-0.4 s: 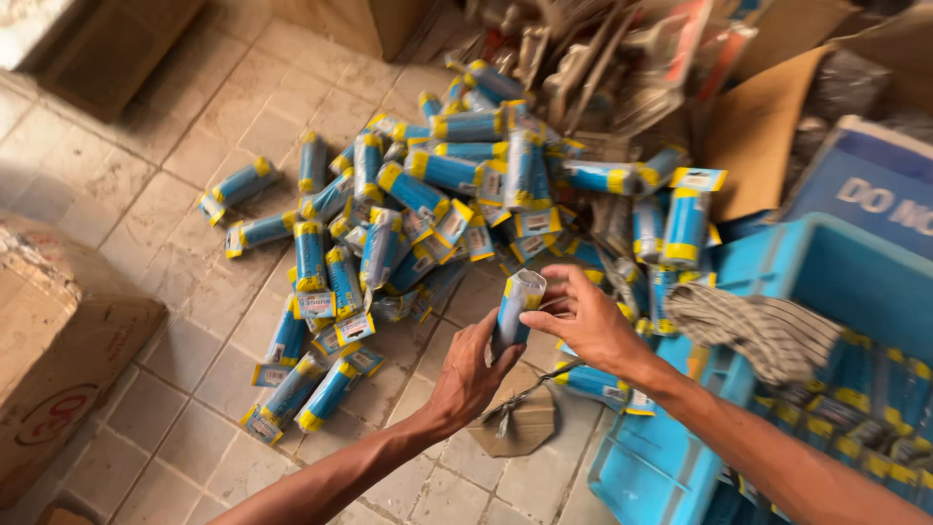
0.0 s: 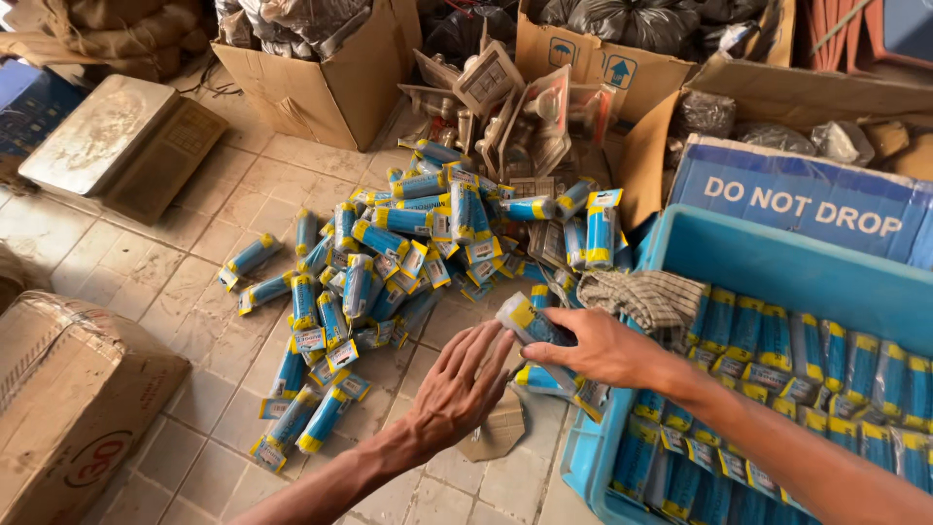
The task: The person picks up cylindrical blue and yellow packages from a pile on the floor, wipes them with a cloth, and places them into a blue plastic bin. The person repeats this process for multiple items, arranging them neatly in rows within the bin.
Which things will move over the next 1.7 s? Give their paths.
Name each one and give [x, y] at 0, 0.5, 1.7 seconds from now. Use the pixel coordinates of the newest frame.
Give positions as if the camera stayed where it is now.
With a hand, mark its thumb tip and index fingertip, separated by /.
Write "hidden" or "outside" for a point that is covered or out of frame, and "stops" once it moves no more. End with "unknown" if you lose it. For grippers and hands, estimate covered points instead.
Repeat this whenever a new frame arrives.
blue and yellow cylindrical package: [545, 341] [579, 383] hidden
striped beige cloth: [643, 298] [643, 298] [586, 370]
left hand: [505, 371]/[511, 338] [540, 383]/[558, 358] [483, 356]/[507, 342]
right hand: [520, 348]/[543, 345] [558, 405]/[549, 374] [559, 382]/[518, 351]

